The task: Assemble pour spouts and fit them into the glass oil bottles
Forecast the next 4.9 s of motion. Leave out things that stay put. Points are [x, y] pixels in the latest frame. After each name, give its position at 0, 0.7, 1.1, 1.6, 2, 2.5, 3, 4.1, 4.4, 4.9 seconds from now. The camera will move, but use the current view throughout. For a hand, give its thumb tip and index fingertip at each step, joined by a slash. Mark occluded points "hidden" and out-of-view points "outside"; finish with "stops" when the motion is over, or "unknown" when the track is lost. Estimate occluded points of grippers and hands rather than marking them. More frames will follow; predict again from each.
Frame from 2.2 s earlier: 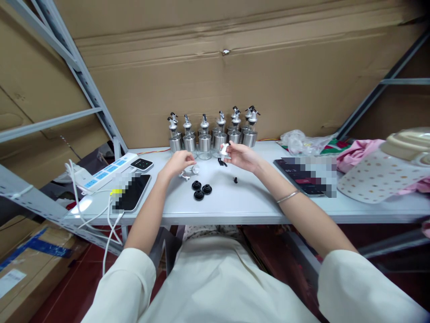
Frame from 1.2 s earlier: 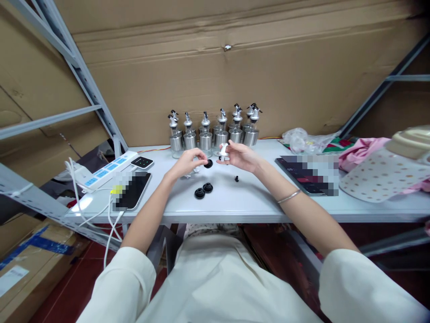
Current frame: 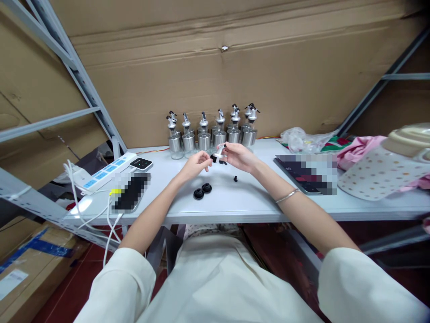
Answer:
silver pour spout: [218, 154] [221, 156] [221, 158] [223, 155] [224, 154] [228, 142] [222, 146] [219, 148] stops
left hand: [212, 159]/[208, 161] [212, 162]/[211, 167] [212, 162]/[209, 164] [213, 161]/[210, 164] [214, 161]/[212, 169] [210, 157]/[209, 165] [211, 156]/[209, 165] [210, 157]/[208, 166] stops
right hand: [225, 143]/[221, 146] [226, 147]/[221, 151] [226, 148]/[221, 152] [231, 146]/[224, 150] [230, 144]/[226, 147] [234, 131]/[232, 140] [229, 136]/[229, 143] [225, 140]/[222, 145] stops

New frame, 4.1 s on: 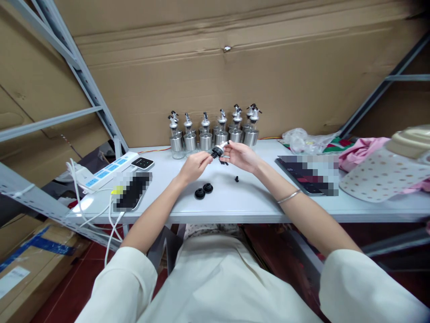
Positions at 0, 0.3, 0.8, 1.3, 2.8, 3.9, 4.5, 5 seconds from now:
silver pour spout: [221, 148] [221, 147] [219, 149] [218, 148] [217, 155] [214, 155] hidden hidden
black round stopper: [216, 153] [215, 152] [215, 153] [213, 152] [214, 156] [212, 158] [212, 159] [212, 161]
left hand: [211, 157]/[209, 166] [210, 157]/[208, 166] [210, 158]/[207, 166] [207, 156]/[205, 164] [211, 157]/[212, 153] [210, 160]/[207, 163] [211, 162]/[207, 166] [210, 166]/[206, 168]
right hand: [226, 140]/[223, 145] [226, 141]/[223, 146] [225, 142]/[222, 145] [225, 142]/[222, 145] [218, 154]/[216, 153] [215, 163]/[212, 155] stops

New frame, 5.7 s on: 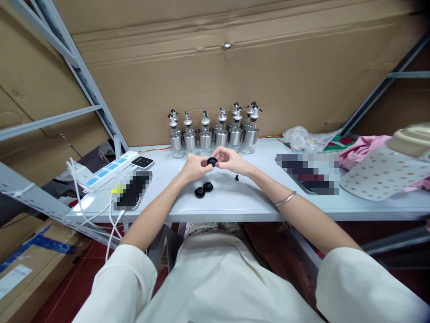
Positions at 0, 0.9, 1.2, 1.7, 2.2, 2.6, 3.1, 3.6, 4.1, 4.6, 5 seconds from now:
black spout lever cap: hidden hidden hidden hidden hidden hidden [225, 161] [225, 161] [229, 161] [228, 164] [223, 150]
left hand: [210, 167]/[203, 170] [209, 168]/[203, 170] [209, 168]/[203, 170] [210, 169]/[204, 170] [214, 165]/[205, 163] [212, 165]/[211, 156] [208, 164]/[210, 158] [207, 165]/[210, 160] [209, 168]/[211, 164] [214, 169]/[214, 154] [208, 166]/[212, 155]
right hand: [215, 166]/[214, 159] [217, 166]/[215, 161] [216, 166]/[215, 161] [218, 167]/[216, 160] [215, 166]/[219, 155] [215, 164]/[219, 154] [221, 152]/[218, 153] [230, 161]/[227, 163] [231, 165]/[231, 165] [233, 166]/[232, 166] [226, 153]/[228, 154]

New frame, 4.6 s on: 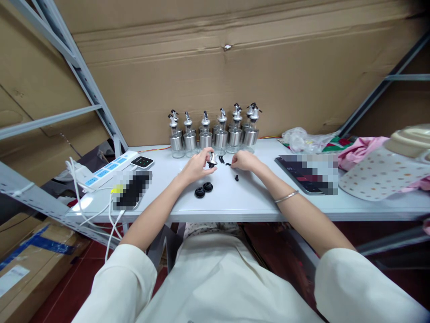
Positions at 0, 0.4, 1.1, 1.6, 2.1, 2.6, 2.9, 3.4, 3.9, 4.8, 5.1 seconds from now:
black spout lever cap: [228, 164] [223, 150] [216, 151] [214, 152] [213, 152] [214, 151] [217, 152] [219, 155] [217, 152] hidden hidden
left hand: [214, 169]/[214, 154] [208, 166]/[213, 155] [209, 166]/[211, 160] [209, 165]/[210, 160] [210, 166]/[215, 150] [209, 166]/[215, 148] [209, 167]/[217, 149] [211, 170]/[220, 152] [210, 168]/[216, 150] [207, 155]/[210, 144] [208, 156]/[211, 147]
right hand: [233, 166]/[232, 166] [226, 153]/[228, 154] [216, 154]/[223, 154] [213, 158]/[221, 156] [213, 159]/[219, 156] [216, 156]/[214, 156] [218, 157]/[215, 156] [221, 160]/[213, 156] [218, 156]/[213, 157] [209, 109]/[213, 111] [203, 108]/[211, 111]

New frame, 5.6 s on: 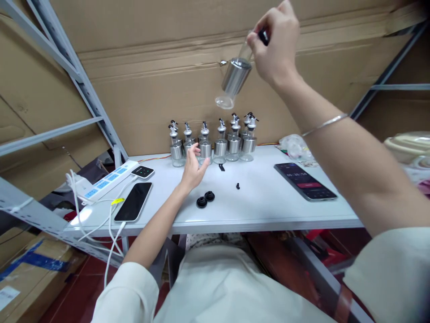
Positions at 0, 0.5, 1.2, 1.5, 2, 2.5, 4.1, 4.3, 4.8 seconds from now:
silver pour spout: hidden hidden [227, 136] [219, 139] [221, 142] [221, 146] [227, 123] [222, 125] [221, 127]
black spout lever cap: hidden hidden hidden hidden [222, 132] [222, 135] [228, 115] [223, 118] [222, 120]
glass oil bottle with steel sleeve: [235, 77] [217, 168] [218, 171] [218, 170] [219, 172] [221, 173] [230, 146] [221, 147] [220, 148]
left hand: [208, 159]/[198, 143] [225, 178]/[217, 160] [224, 182]/[215, 166] [225, 183]/[216, 166] [225, 184]/[218, 166] [226, 184]/[218, 167] [201, 161]/[200, 162] [201, 161]/[199, 167] [184, 153]/[185, 157]
right hand: [247, 39]/[248, 41] [215, 146]/[217, 149] [224, 109]/[224, 128] [212, 113]/[215, 134] [224, 110]/[218, 136] [228, 116]/[219, 140] [220, 131]/[224, 128] [217, 132]/[221, 130] [216, 135]/[220, 131]

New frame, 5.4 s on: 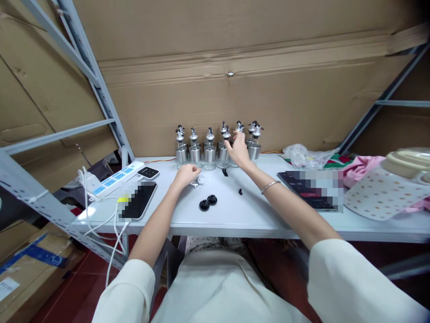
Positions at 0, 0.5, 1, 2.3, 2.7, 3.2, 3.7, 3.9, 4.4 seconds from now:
silver pour spout: [194, 184] hidden hidden [212, 173] [214, 172] stops
left hand: [200, 170]/[198, 176] [198, 178]/[202, 176] [198, 180]/[201, 178] [206, 173]/[208, 174] [206, 172]/[208, 172] [208, 171]/[210, 173] [210, 173]/[211, 175] stops
right hand: [226, 142]/[231, 134] [231, 151]/[234, 144] [229, 154]/[231, 147] [222, 160]/[219, 162] [215, 165]/[213, 167] stops

